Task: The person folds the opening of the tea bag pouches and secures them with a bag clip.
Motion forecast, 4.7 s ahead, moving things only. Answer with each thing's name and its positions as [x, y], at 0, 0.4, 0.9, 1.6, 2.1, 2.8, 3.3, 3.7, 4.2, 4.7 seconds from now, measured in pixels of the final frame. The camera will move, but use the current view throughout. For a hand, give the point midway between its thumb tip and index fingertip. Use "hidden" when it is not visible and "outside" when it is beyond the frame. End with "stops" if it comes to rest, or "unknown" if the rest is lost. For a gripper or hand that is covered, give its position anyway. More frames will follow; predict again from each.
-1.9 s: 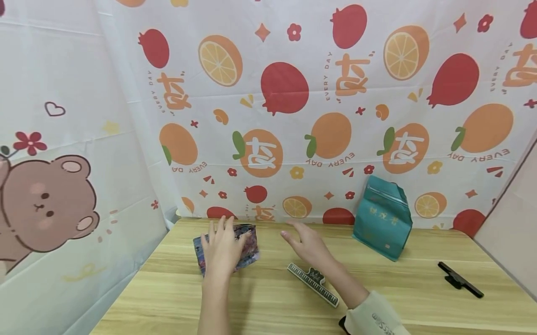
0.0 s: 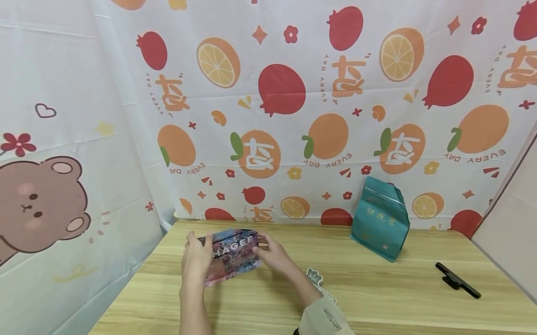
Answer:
colorful CHAGEE tea pouch: [230, 255] [232, 255] [233, 260] [237, 260] [240, 260] [242, 263] [246, 260] [247, 264] [246, 262] [246, 267]
left hand: [184, 233] [188, 231] [191, 232] [196, 232] [202, 231] [205, 232] [209, 231] [212, 232] [214, 230] [218, 233]
right hand: [240, 242] [243, 240] [244, 246] [250, 248] [254, 248] [258, 249] [260, 247] [262, 249] stops

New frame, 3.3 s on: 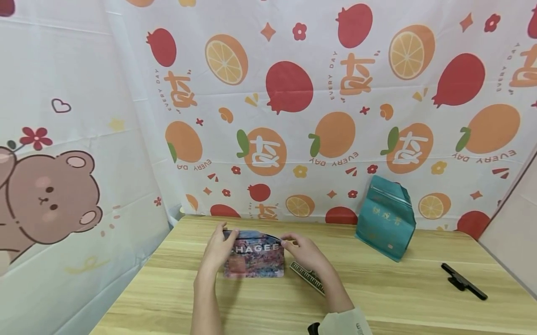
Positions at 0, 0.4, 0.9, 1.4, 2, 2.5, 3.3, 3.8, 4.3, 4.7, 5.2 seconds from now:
left hand: [217, 226] [219, 227] [222, 225] [225, 228] [257, 236] [255, 237] [254, 238] [253, 238] [258, 242] stops

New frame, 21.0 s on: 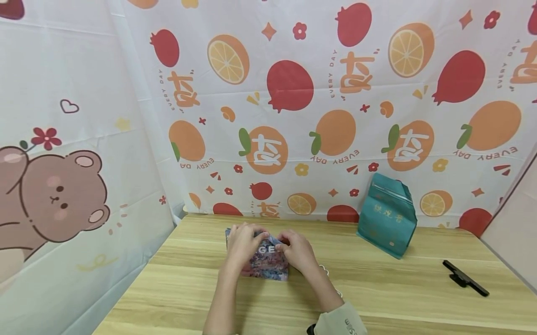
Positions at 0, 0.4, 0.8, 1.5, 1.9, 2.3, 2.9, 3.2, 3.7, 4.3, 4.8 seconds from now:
piano-keyboard bag clip: [325, 273] [325, 273] [325, 273] [325, 273] [325, 273] [325, 273] [325, 273] [325, 273] [316, 282] [315, 291] [307, 270]
right hand: [262, 247] [262, 246] [262, 245] [263, 246] [264, 246] [263, 245] [278, 246] [291, 256] [306, 273] [308, 272] [305, 263]

